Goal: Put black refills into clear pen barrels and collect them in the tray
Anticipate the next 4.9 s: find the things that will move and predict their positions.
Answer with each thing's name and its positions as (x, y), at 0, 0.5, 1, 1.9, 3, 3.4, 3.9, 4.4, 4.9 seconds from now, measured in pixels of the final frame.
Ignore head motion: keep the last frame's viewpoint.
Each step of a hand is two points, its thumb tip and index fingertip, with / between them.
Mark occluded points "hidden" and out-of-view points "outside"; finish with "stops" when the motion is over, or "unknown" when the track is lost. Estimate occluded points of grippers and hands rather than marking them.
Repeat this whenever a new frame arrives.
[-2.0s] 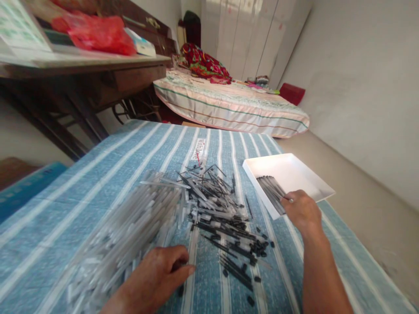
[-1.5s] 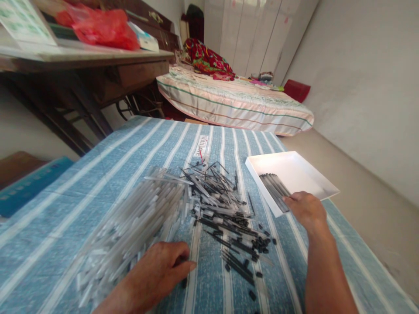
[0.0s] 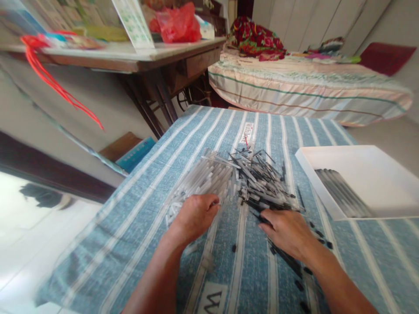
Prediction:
clear pen barrel: hidden hidden (219, 208) (238, 210) (245, 209) (247, 213) (248, 218) (238, 199) (240, 203)
black pen refill: hidden hidden hidden (259, 205) (309, 210) (302, 207) hidden hidden hidden
small black pen end plug: (234, 249) (234, 249) (234, 249) (234, 249) (234, 249) (234, 249) (234, 249) (234, 248) (258, 227)
left hand: (216, 206)/(218, 214) (222, 216)/(220, 220) (228, 210)/(228, 213) (243, 214)/(241, 203) (244, 213)/(244, 212) (246, 217)/(246, 219) (252, 223)/(253, 227) (244, 208)/(240, 218) (245, 214)/(244, 221)
right hand: (264, 224)/(264, 224) (267, 220)/(266, 224) (270, 223)/(265, 226) (272, 209)/(266, 207) (290, 212)/(284, 207) (275, 216)/(270, 211) (272, 219)/(266, 202) (239, 251)/(238, 259) (256, 232)/(257, 228)

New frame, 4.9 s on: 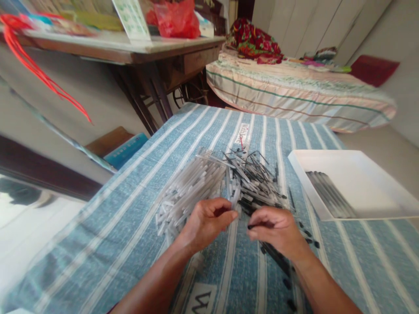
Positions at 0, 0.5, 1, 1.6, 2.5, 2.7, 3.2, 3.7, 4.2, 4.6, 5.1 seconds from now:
clear pen barrel: (233, 203) (246, 220) (247, 225) (246, 232) (245, 232) (245, 233) (245, 231) (245, 230) (245, 229) stops
small black pen end plug: (250, 227) (267, 208) (264, 212) hidden hidden hidden hidden hidden hidden hidden hidden
left hand: (238, 214)/(236, 221) (245, 231)/(241, 237) (246, 236)/(243, 243) (246, 246)/(238, 251) (244, 249)/(234, 251) (243, 247)/(235, 249) (246, 245)/(236, 247) (244, 244)/(236, 247) (242, 242)/(235, 244) (242, 241)/(235, 243) (238, 237)/(233, 242)
right hand: (248, 233)/(249, 228) (270, 212)/(268, 205) (267, 216)/(264, 211) (264, 223)/(259, 217) (260, 220)/(263, 228) (259, 216)/(269, 235) (262, 214)/(267, 233) (259, 217)/(261, 225) (262, 209)/(262, 223) (260, 214)/(260, 218) (256, 214)/(262, 222)

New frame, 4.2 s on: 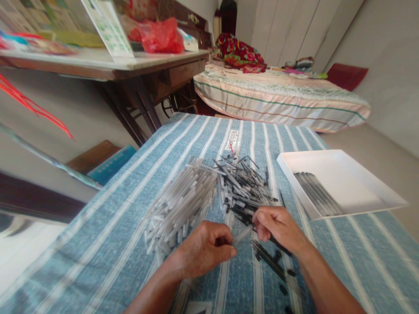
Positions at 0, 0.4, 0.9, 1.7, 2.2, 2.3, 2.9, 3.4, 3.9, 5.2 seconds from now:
clear pen barrel: (238, 238) (238, 237) (238, 236) (203, 201) (187, 201) (186, 200) (186, 198) (190, 199) (194, 199) (204, 202)
small black pen end plug: hidden hidden hidden (193, 186) (168, 198) (169, 198) (167, 194) (171, 193) (176, 192) (185, 193)
left hand: (236, 253)/(229, 256) (236, 251)/(229, 255) (232, 248)/(227, 254) (213, 206)/(211, 211) (204, 202)/(201, 201) (203, 202)/(200, 200) (200, 202)/(197, 201) (204, 202)/(202, 201) (209, 203)/(207, 202) (215, 205)/(213, 204)
right hand: (254, 216)/(255, 230) (251, 221)/(253, 226) (249, 222)/(255, 229) (249, 218)/(254, 226) (228, 243)/(232, 251) (222, 248)/(225, 256) (178, 313)/(181, 299) (236, 234)/(233, 233) (265, 301)/(258, 273) (234, 235)/(230, 235)

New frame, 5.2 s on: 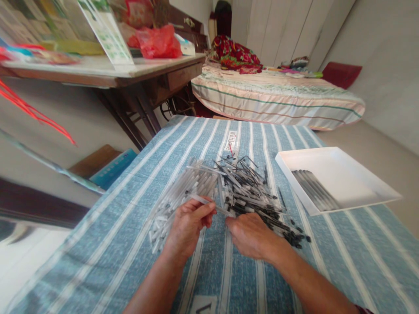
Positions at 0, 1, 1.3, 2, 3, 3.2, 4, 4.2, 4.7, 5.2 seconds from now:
clear pen barrel: (206, 201) (202, 202) (202, 201) (204, 202) (209, 210) (209, 211) (312, 178) (318, 178) (322, 183) (324, 188)
small black pen end plug: (187, 193) (184, 193) (184, 194) (186, 193) (190, 202) (190, 203) hidden hidden hidden hidden
translucent pen cap: hidden (249, 216) (243, 218) (240, 219) (235, 218) (234, 219) hidden hidden hidden hidden
left hand: (216, 204)/(214, 202) (214, 204)/(212, 202) (215, 204)/(212, 203) (216, 206)/(214, 204) (224, 211)/(221, 212) (224, 211)/(222, 213) (234, 212)/(234, 210) (237, 216)/(237, 214) (237, 217)/(236, 214) (227, 213)/(226, 210)
right hand: (236, 232)/(232, 233) (250, 221)/(255, 219) (244, 223)/(249, 221) (239, 226)/(241, 222) (239, 226)/(239, 229) (238, 226)/(237, 230) (310, 182)/(308, 182) (329, 186)/(328, 189) (330, 189)/(329, 193) (262, 206)/(260, 210)

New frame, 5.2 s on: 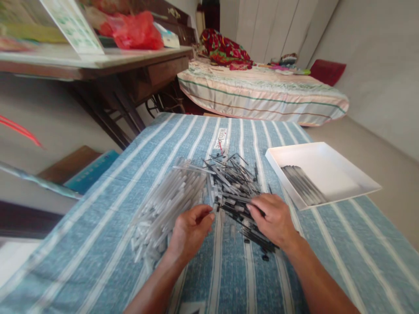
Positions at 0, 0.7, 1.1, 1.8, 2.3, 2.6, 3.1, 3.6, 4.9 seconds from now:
clear pen barrel: hidden hidden hidden hidden (208, 206) (213, 208) (217, 211) (219, 212) (223, 231)
left hand: (215, 215)/(215, 212) (195, 208)/(198, 202) (191, 214)/(191, 213) (198, 210)/(198, 214) (207, 214)/(211, 211) (211, 218)/(214, 217) (213, 222)/(216, 224) (214, 224)/(218, 226) (216, 240)/(224, 243)
right hand: (251, 205)/(249, 210) (237, 218)/(234, 215) (237, 218)/(235, 212) (238, 219)/(237, 221) (235, 223)/(235, 223) (236, 222)/(232, 219) (235, 221)/(232, 220) (238, 218)/(233, 219) (250, 223)/(238, 226)

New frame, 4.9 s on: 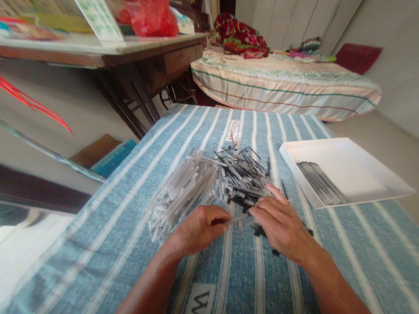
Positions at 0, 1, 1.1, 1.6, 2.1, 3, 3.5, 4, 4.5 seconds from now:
clear pen barrel: (233, 221) (231, 205) (232, 206) (237, 208) (238, 213) (240, 219) stops
small black pen end plug: hidden hidden hidden (250, 207) (257, 202) (257, 209) (256, 210) (255, 211) (255, 215)
left hand: (226, 229)/(234, 232) (236, 219)/(236, 211) (236, 220)/(237, 214) (237, 224)/(236, 222) (235, 227)/(235, 227) (238, 231)/(239, 233) stops
right hand: (261, 215)/(248, 217) (250, 214)/(245, 214) (250, 212)/(247, 216) (251, 212)/(250, 207) (257, 208)/(258, 199) (256, 214)/(259, 207) (256, 216)/(258, 208) (255, 217)/(256, 211) (256, 222)/(256, 214)

